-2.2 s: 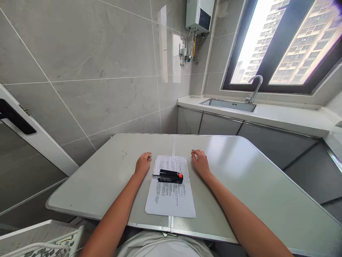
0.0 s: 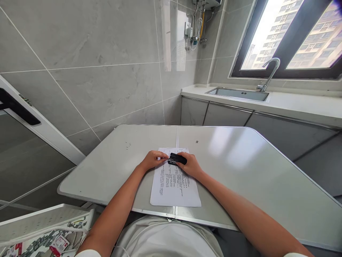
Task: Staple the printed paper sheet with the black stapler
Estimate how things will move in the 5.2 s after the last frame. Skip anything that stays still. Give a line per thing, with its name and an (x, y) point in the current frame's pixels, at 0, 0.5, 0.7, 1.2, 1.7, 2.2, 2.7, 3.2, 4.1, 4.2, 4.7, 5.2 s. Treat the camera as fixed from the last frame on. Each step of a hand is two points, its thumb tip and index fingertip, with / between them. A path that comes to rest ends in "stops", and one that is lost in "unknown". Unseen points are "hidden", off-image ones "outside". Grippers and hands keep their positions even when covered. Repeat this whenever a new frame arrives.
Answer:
black stapler with orange button: (178, 159) (178, 159) (178, 159) (177, 159) (178, 159) (179, 160) (179, 159) (200, 154) (195, 164) stops
printed white paper sheet: (175, 177) (175, 177) (175, 177) (175, 177) (175, 177) (175, 177) (175, 177) (174, 172) (172, 169) stops
left hand: (167, 159)/(170, 159) (166, 161)/(169, 161) (167, 161)/(170, 162) (166, 159)/(170, 159) (167, 159)/(170, 160) (164, 158)/(164, 160) (171, 159)/(167, 157) (172, 166)/(174, 157) (176, 176)/(187, 174) stops
right hand: (178, 162)/(176, 157) (178, 162)/(176, 156) (178, 163)/(176, 156) (178, 162)/(176, 157) (178, 162)/(176, 156) (178, 163)/(177, 157) (178, 162)/(177, 155) (199, 157)/(196, 151) (193, 166)/(185, 161) stops

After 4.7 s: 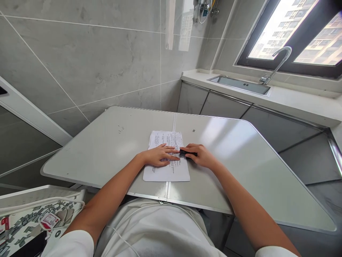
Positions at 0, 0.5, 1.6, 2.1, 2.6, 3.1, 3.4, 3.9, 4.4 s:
black stapler with orange button: (189, 153) (188, 153) (195, 148) (173, 141) (186, 151) (197, 156) (197, 156) (196, 157) (184, 166)
printed white paper sheet: (166, 156) (166, 156) (166, 156) (165, 156) (185, 163) (194, 166) (194, 166) (193, 166) (182, 174)
left hand: (169, 163)/(180, 162) (169, 163)/(180, 162) (169, 162)/(179, 161) (149, 135)/(152, 137) (147, 137)/(150, 139) stops
right hand: (186, 153)/(179, 149) (185, 154)/(178, 149) (198, 152)/(198, 150) (173, 146)/(177, 146) (187, 157)/(187, 154) (206, 139)/(212, 144) (208, 141)/(211, 145) (191, 148)/(185, 143) (176, 156)/(167, 150)

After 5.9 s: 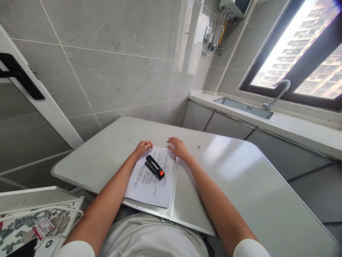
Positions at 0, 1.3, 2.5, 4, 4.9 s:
black stapler with orange button: (154, 167) (154, 167) (156, 166) (176, 170) (182, 159)
printed white paper sheet: (153, 176) (153, 176) (154, 173) (178, 181) (180, 182)
left hand: (151, 146)/(152, 149) (153, 147)/(156, 150) (155, 146)/(156, 145) (165, 161)/(168, 159) (170, 161)/(172, 158)
right hand: (170, 147)/(167, 143) (163, 140)/(162, 141) (168, 161)/(170, 149) (179, 174)/(176, 166) (188, 161)/(192, 163)

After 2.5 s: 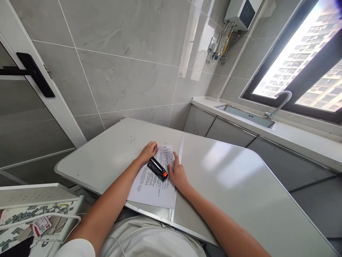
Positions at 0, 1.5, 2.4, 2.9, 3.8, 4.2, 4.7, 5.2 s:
black stapler with orange button: (158, 169) (178, 174) (183, 163) (183, 163) (178, 164) (180, 163) (181, 163) (181, 166)
printed white paper sheet: (156, 176) (180, 185) (183, 186) stops
left hand: (157, 149)/(158, 148) (167, 164)/(169, 162) (172, 165)/(173, 161) (173, 167)/(172, 163) (171, 150)/(175, 154) (173, 158)/(172, 160) (169, 156)/(171, 155) (172, 155)/(172, 153)
right hand: (170, 164)/(172, 153) (180, 178)/(178, 170) (189, 165)/(193, 167) (188, 165)/(191, 164) (186, 170)/(178, 168) (187, 169)/(180, 167) (187, 166)/(184, 162) (183, 166)/(184, 162)

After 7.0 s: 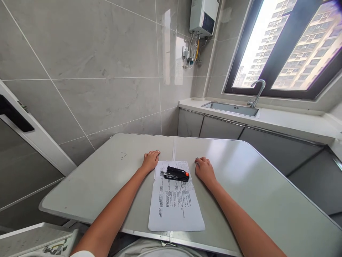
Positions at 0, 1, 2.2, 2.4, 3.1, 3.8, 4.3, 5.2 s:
black stapler with orange button: (177, 174) (176, 174) (175, 173) (176, 174) (176, 174) (175, 173) (174, 174) (197, 176)
printed white paper sheet: (175, 194) (175, 194) (175, 194) (175, 194) (175, 194) (175, 194) (175, 194) (171, 182)
left hand: (158, 156)/(162, 153) (165, 175)/(165, 172) (161, 174)/(165, 173) (162, 174)/(167, 173) (163, 174)/(167, 171) (164, 173)/(165, 174) (166, 172)/(160, 178) (163, 171)/(165, 165)
right hand: (199, 164)/(194, 162) (181, 171)/(177, 167) (176, 177)/(173, 169) (176, 177)/(173, 170) (176, 177)/(173, 171) (174, 176)/(172, 170) (172, 177)/(172, 171) (196, 181)/(191, 176)

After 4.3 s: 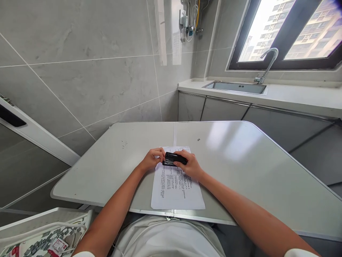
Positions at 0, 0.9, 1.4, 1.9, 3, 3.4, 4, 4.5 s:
black stapler with orange button: (175, 159) (198, 160) (191, 159) (191, 159) (192, 158) (193, 158) (197, 146) (176, 158)
printed white paper sheet: (177, 178) (172, 167) (171, 167) (170, 166) (169, 166) (170, 166) (170, 168) (175, 168)
left hand: (166, 158)/(161, 163) (164, 156)/(166, 151) (170, 168)/(184, 166) (168, 167)/(183, 167) (169, 167)/(183, 167) (168, 167)/(182, 167) (169, 169)/(181, 173) (154, 151)/(157, 156)
right hand: (173, 162)/(172, 156) (197, 164)/(193, 159) (190, 163)/(182, 155) (186, 162)/(182, 157) (186, 162)/(183, 161) (188, 164)/(184, 162) (196, 149)/(199, 151) (177, 163)/(181, 163)

